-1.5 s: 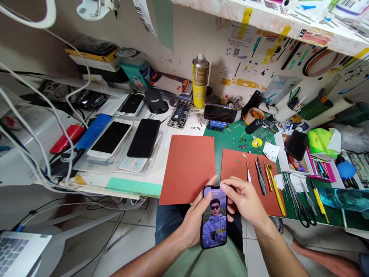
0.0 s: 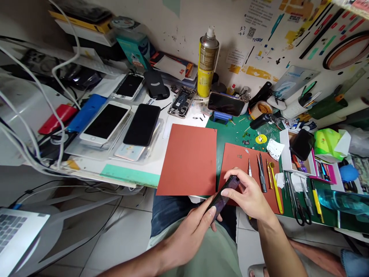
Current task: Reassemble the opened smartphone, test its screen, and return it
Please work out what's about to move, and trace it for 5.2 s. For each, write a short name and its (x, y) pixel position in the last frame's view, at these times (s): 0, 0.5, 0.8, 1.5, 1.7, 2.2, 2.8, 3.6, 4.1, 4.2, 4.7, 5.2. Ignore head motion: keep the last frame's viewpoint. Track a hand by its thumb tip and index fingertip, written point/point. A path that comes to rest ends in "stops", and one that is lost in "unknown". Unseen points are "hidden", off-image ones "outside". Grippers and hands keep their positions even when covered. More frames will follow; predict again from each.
black smartphone with purple portrait wallpaper: (222, 199) (223, 198) (224, 196) (217, 185) (208, 193) (217, 206) (219, 208) (209, 215) (212, 217) (211, 215) (198, 191) (200, 196)
left hand: (214, 209)/(223, 197) (216, 208)/(222, 192) (214, 208)/(221, 192) (204, 206)/(211, 178) (205, 190)/(218, 180) (219, 211)/(225, 199) (217, 210)/(227, 210) (207, 209)/(221, 209) (212, 212)/(223, 214) (211, 213)/(221, 210) (200, 185)/(195, 178) (206, 190)/(197, 183)
right hand: (220, 188)/(223, 182) (222, 187)/(225, 181) (227, 181)/(231, 174) (230, 181)/(228, 183) (224, 192)/(220, 193) (225, 194)/(216, 197) (226, 195)/(216, 197) (226, 200)/(216, 202) (223, 202)/(215, 202) (227, 196)/(221, 199) (218, 209)/(216, 199) (217, 205)/(211, 204)

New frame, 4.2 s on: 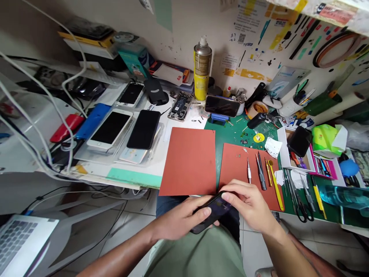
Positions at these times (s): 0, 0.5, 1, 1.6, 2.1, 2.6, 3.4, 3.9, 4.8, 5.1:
black smartphone with purple portrait wallpaper: (210, 212) (197, 190) (200, 194) (204, 198) (211, 203) (214, 206) (211, 211) (214, 211) (214, 199) (212, 198)
left hand: (210, 210)/(221, 208) (198, 183)/(194, 178) (205, 188)/(196, 182) (211, 194)/(201, 187) (218, 199)/(211, 188) (209, 193)/(216, 183) (203, 185)/(214, 176) (209, 187)/(222, 178) (206, 173)/(218, 169) (203, 170)/(214, 167)
right hand: (225, 193)/(219, 196) (217, 206)/(215, 197) (216, 203)/(210, 201) (217, 197)/(210, 198) (219, 190)/(214, 188) (228, 186)/(219, 189) (225, 183)/(218, 184) (220, 181)/(227, 190) (212, 173)/(221, 171) (209, 176)/(226, 163)

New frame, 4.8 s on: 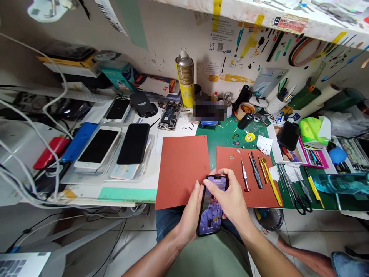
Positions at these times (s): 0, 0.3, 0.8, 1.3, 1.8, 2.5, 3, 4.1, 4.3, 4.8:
black smartphone with purple portrait wallpaper: (212, 205) (210, 204) (205, 190) (200, 178) (197, 173) (194, 174) (194, 175) (193, 170) stops
left hand: (201, 179)/(213, 174) (197, 177)/(210, 172) (196, 169)/(202, 159) (188, 161)/(193, 151) (182, 155)/(196, 150) (179, 156)/(193, 153) (178, 157)/(191, 152) (168, 157)/(192, 145) (167, 157)/(196, 147) (166, 157)/(196, 149)
right hand: (206, 179)/(216, 176) (203, 182)/(220, 167) (196, 195)/(218, 172) (193, 203)/(212, 178) (200, 193)/(208, 176) (200, 195)/(204, 176) (199, 197)/(205, 176) (201, 195)/(206, 172) (205, 193)/(204, 175) (212, 188)/(206, 175)

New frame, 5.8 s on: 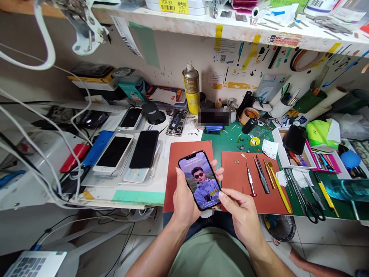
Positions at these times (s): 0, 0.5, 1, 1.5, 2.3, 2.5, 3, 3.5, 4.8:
black smartphone with purple portrait wallpaper: (200, 180) (195, 178) (197, 178) (197, 181) (208, 193) (211, 196) (217, 201) (219, 204) (218, 198)
left hand: (180, 165)/(210, 163) (173, 164)/(198, 156) (175, 162)/(201, 158) (175, 166)/(205, 163) (188, 175)/(213, 174) (193, 177)/(215, 176) (199, 179)/(217, 176) (205, 181)/(221, 175) (204, 175)/(222, 170)
right hand: (219, 195)/(211, 190) (217, 199)/(212, 195) (219, 199)/(212, 195) (221, 195)/(215, 199) (221, 185)/(226, 175) (222, 181)/(222, 164) (225, 174)/(215, 171) (224, 174)/(222, 179) (211, 176)/(223, 167)

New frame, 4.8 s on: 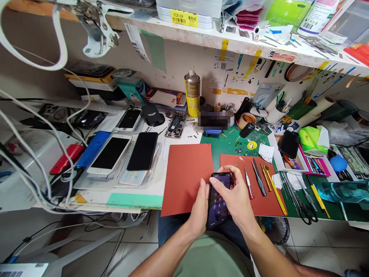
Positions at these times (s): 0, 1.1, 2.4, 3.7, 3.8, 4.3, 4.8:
black smartphone with purple portrait wallpaper: (219, 200) (205, 174) (194, 180) (192, 183) stops
small white cleaning wipe: (277, 181) (277, 181) (277, 181) (268, 171) (262, 161) (231, 109) (230, 112)
left hand: (205, 177)/(222, 173) (192, 157)/(202, 148) (184, 164)/(195, 160) (188, 166)/(192, 161) (189, 167)/(192, 161) (185, 166)/(192, 162) (182, 165)/(193, 161)
right hand: (212, 179)/(223, 169) (202, 200)/(212, 180) (237, 185)/(231, 194) (274, 167)/(270, 166) (263, 155)/(261, 153) (228, 102)/(231, 100) (226, 110)/(228, 106)

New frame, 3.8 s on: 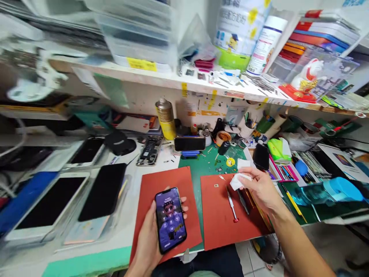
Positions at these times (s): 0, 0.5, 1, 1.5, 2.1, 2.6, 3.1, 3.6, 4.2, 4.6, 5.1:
black smartphone with purple portrait wallpaper: (171, 220) (169, 221) (169, 221) (169, 221) (176, 222) (177, 224) (180, 225) (179, 228) (177, 225) (176, 221) (175, 220)
small white cleaning wipe: (238, 181) (207, 130) (206, 132) (212, 133) (180, 220) (177, 206) (181, 196) (168, 214) (160, 259) (161, 237) (160, 238)
left hand: (164, 201)/(170, 191) (159, 201)/(169, 192) (155, 201)/(170, 191) (152, 202)/(169, 190) (161, 203)/(175, 192) (163, 204)/(175, 192) (167, 206)/(179, 195) (155, 206)/(180, 194) (157, 204)/(178, 192) (160, 204)/(178, 191) (160, 204)/(178, 191)
right hand: (238, 175)/(237, 172) (203, 124)/(206, 122) (202, 131)/(204, 127) (210, 129)/(209, 131) (185, 213)/(182, 218) (183, 204)/(181, 211) (182, 200)/(178, 206) (172, 205)/(170, 211) (169, 236)/(165, 245) (168, 240)/(164, 248) (167, 241)/(163, 249)

